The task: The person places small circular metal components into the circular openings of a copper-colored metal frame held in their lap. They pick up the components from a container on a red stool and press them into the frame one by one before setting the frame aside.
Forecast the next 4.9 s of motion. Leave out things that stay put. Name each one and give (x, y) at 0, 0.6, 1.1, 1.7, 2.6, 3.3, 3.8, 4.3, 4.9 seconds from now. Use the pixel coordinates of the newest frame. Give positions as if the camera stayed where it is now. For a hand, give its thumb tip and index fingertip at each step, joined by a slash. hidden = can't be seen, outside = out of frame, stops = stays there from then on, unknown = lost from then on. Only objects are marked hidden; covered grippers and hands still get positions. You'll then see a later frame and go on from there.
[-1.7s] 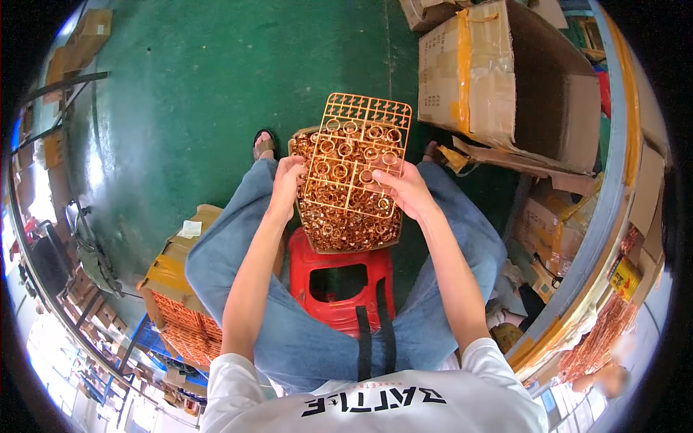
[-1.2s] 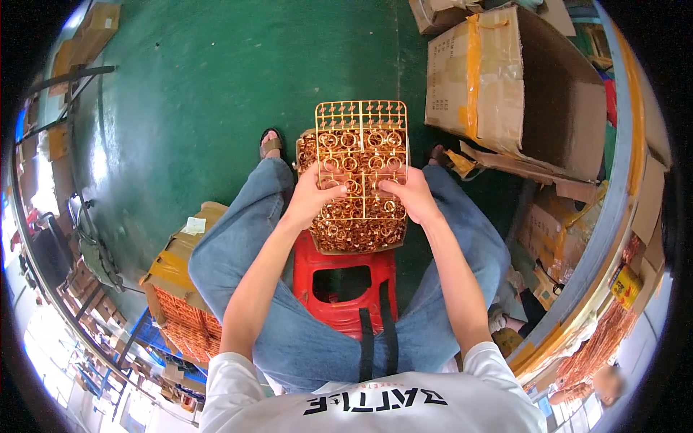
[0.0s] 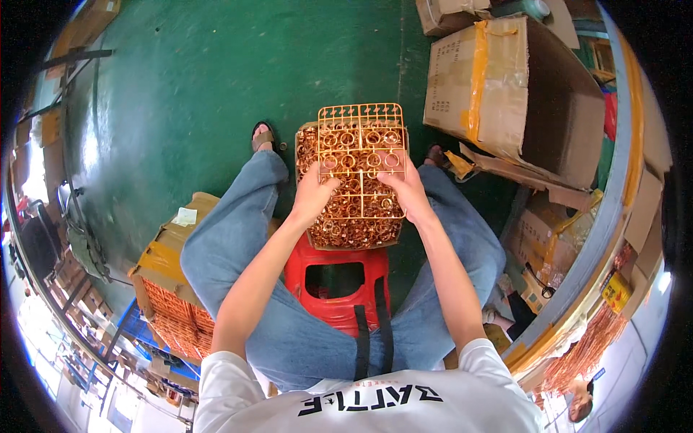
copper-colored grid frame: (361, 160) (358, 180) (354, 179) (358, 181) (359, 172) (359, 173) (362, 196) (355, 194) (355, 194)
right hand: (381, 175)/(384, 149) (380, 180)/(377, 168) (373, 180)/(371, 173) (376, 179)/(381, 162) (376, 177)/(377, 170) (388, 162)/(382, 152) (383, 172)/(380, 169) (376, 173)/(370, 179) (377, 180)/(371, 170)

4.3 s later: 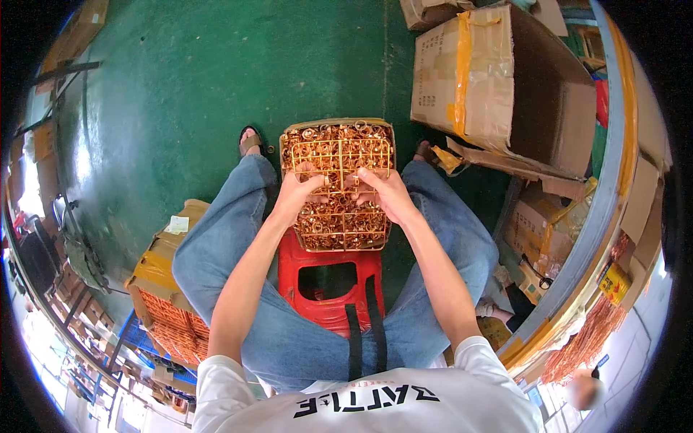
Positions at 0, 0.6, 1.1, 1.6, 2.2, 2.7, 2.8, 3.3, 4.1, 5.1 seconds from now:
copper-colored grid frame: (341, 195) (341, 194) (340, 191) (341, 188) (342, 182) (346, 182) (344, 182) (373, 213) (566, 380) (603, 354)
left hand: (326, 176)/(318, 172) (322, 178)/(318, 172) (318, 172)/(313, 158) (317, 167)/(311, 147) (324, 159)/(315, 135) (333, 155)/(325, 128) (329, 154)/(323, 126) (330, 185)/(341, 178) (285, 227)/(275, 203) (235, 238)/(220, 219)
right hand: (361, 173)/(355, 179) (363, 179)/(356, 170) (358, 179)/(354, 163) (358, 179)/(353, 160) (358, 181)/(354, 160) (367, 178)/(359, 162) (369, 172)/(358, 160) (409, 205)/(393, 193) (559, 389)/(560, 381) (584, 362)/(597, 361)

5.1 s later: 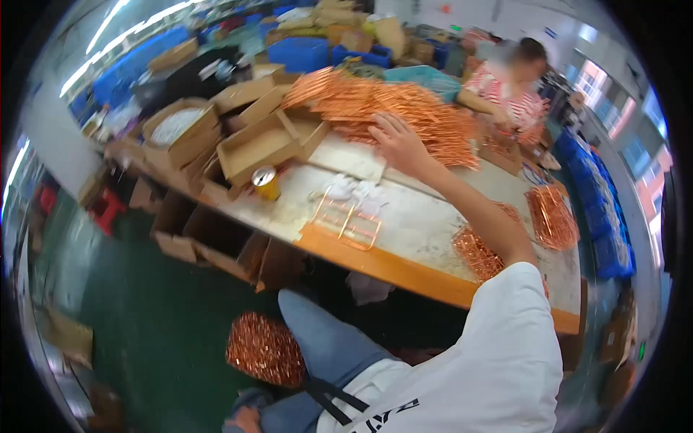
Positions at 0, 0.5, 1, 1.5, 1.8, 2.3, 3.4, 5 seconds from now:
copper-colored grid frame: hidden hidden hidden hidden hidden hidden (503, 232) (260, 357)
small copper ring: (256, 370) (256, 370) (256, 370) (254, 375) (236, 357) hidden hidden hidden
left hand: (255, 404)/(246, 405) (270, 410)/(269, 412) (261, 376)/(256, 376) (258, 373)/(254, 375) (237, 357)/(234, 356) (246, 353)/(243, 351) (262, 362)/(263, 358) (275, 374)/(263, 372)
right hand: (395, 145)/(385, 128) (301, 238)/(286, 237) (316, 229)/(314, 221) (329, 216)/(326, 208) (316, 228)/(311, 223) (315, 231)/(299, 227) (517, 230)/(524, 214) (278, 356)/(275, 354)

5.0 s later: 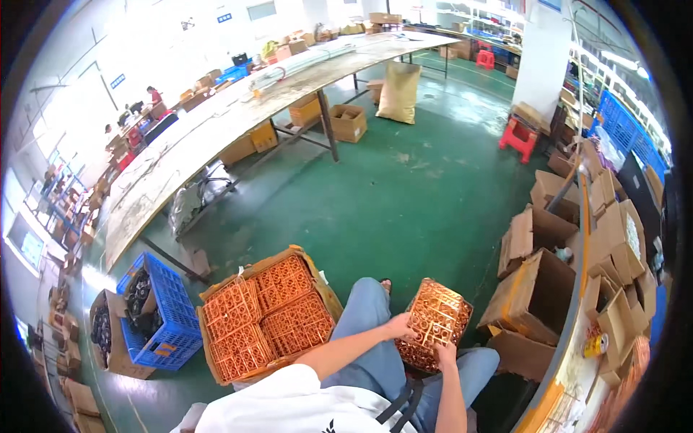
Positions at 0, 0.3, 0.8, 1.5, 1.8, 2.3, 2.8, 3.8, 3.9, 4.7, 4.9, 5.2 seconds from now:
left hand: (416, 336)/(419, 323) (422, 335)/(420, 320) (428, 339)/(427, 325) (422, 337)/(422, 327) (425, 331)/(425, 328) (429, 323)/(425, 325) (426, 323)/(429, 321) (422, 333)/(419, 328) (424, 333)/(420, 328) (426, 332)/(426, 322) (423, 332)/(426, 322) (415, 330)/(421, 323)
right hand: (431, 340)/(433, 337) (446, 342)/(443, 344) (444, 341)/(441, 342) (439, 347)/(437, 342) (443, 344)/(441, 342) (438, 344)/(440, 346) (460, 332)/(453, 333) (446, 342)/(442, 343) (446, 342)/(442, 343) (443, 342)/(439, 343) (439, 342)/(435, 342) (428, 345)/(425, 344)

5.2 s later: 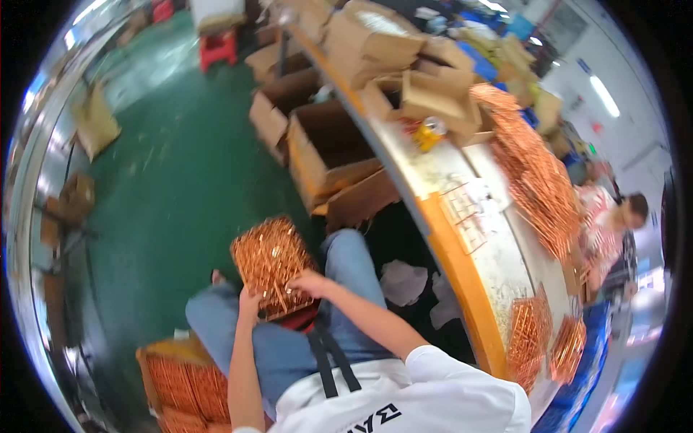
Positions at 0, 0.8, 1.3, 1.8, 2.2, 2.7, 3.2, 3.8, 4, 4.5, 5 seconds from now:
copper-colored grid frame: (271, 271) (280, 269) (278, 268) (280, 270) (275, 269) (274, 260) (270, 263) (269, 260) (275, 264) (283, 281) (284, 282)
left hand: (266, 289)/(263, 278) (267, 282)/(265, 283) (262, 278)/(262, 283) (266, 282)/(266, 282) (266, 282)/(264, 285) (255, 276)/(259, 287) (252, 275)/(255, 290) (253, 275)/(258, 289) (261, 275)/(266, 290) (262, 280)/(268, 296) (268, 283)/(267, 283)
right hand: (290, 284)/(288, 285) (287, 277)/(285, 280) (286, 276)/(289, 278) (286, 273)/(293, 276) (285, 271)/(291, 279) (291, 257)/(294, 269) (296, 257)/(296, 268) (294, 257)/(291, 264) (293, 260)/(287, 270) (290, 267)/(291, 268) (290, 274)/(288, 272)

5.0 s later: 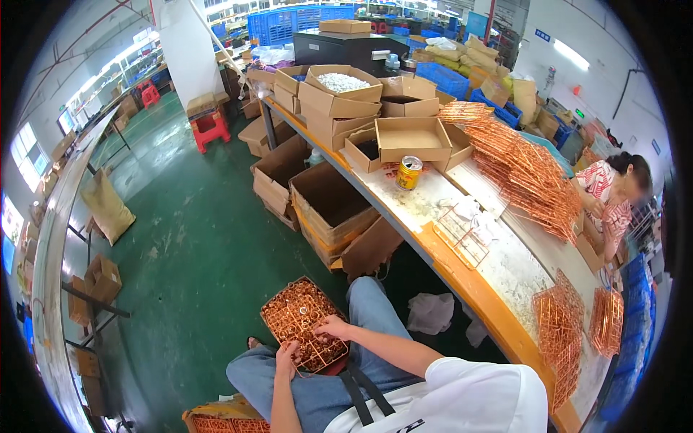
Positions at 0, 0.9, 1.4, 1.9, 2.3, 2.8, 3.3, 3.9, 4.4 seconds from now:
left hand: (296, 343)/(295, 343) (296, 340)/(295, 342) (298, 342)/(296, 343) (286, 338)/(292, 344) (278, 339)/(285, 340) (289, 343)/(288, 342) stops

